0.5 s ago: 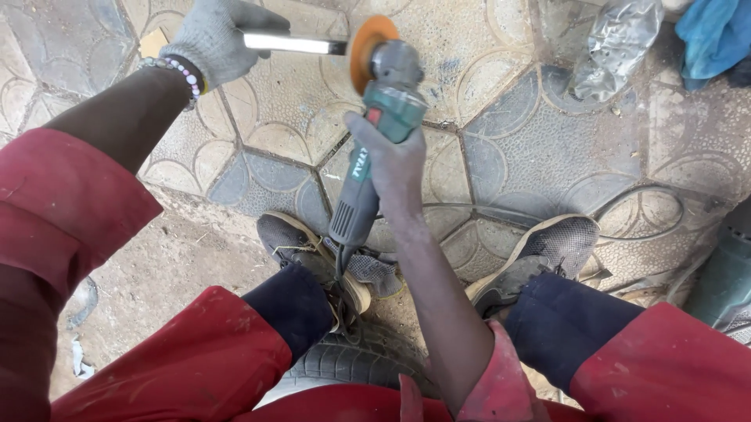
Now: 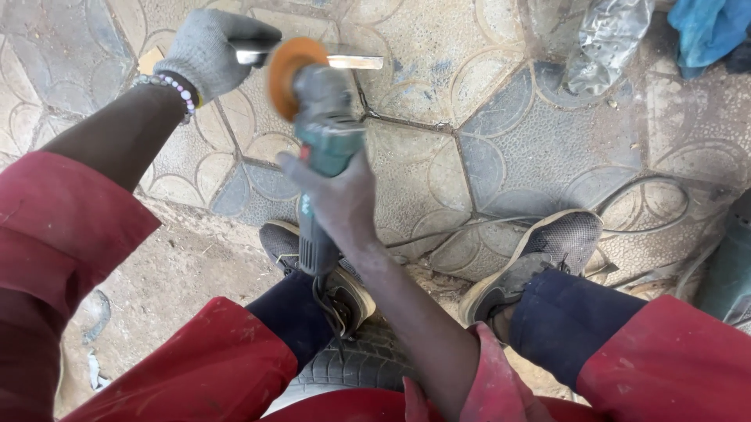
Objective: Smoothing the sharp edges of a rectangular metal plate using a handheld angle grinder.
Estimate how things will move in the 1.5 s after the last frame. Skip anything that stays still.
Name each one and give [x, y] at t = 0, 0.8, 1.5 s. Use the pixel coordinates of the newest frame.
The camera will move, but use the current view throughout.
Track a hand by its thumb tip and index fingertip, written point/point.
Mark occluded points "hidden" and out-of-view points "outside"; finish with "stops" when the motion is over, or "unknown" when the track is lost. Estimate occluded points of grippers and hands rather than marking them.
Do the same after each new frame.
green angle grinder with orange disc: [325, 147] [312, 147] [392, 134]
rectangular metal plate: [329, 60] [311, 59] [299, 69]
right hand: [282, 160]/[311, 141] [274, 167]/[305, 145] [365, 122]/[380, 114]

